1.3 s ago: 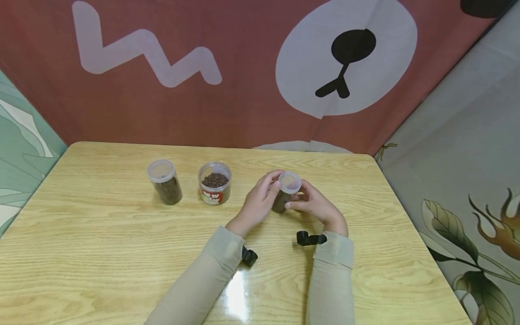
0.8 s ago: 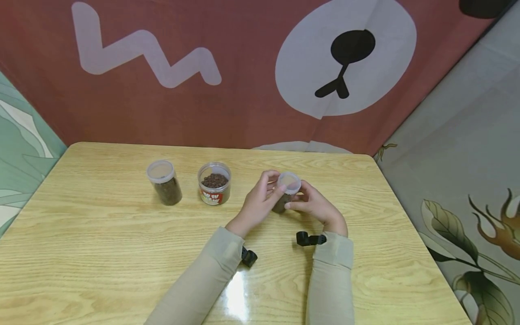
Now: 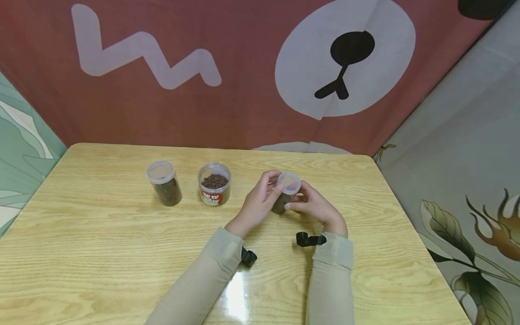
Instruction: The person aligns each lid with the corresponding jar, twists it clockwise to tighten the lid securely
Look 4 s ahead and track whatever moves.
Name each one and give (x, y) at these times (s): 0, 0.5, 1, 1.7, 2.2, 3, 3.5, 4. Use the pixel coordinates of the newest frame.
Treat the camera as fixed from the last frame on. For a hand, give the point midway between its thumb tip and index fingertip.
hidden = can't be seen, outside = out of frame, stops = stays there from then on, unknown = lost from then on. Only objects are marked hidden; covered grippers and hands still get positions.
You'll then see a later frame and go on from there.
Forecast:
translucent round plastic lid: (289, 183) (289, 183) (289, 183) (289, 184) (289, 183) (285, 179) (281, 173) (279, 171)
tall clear jar with dark contents: (283, 200) (283, 200) (283, 201) (283, 201) (282, 201) (279, 196) (276, 190) (273, 188)
left hand: (284, 178) (285, 178) (285, 180) (285, 180) (286, 180) (282, 175) (277, 171) (273, 169)
right hand: (288, 196) (288, 197) (288, 196) (288, 196) (287, 195) (285, 190) (281, 189) (279, 187)

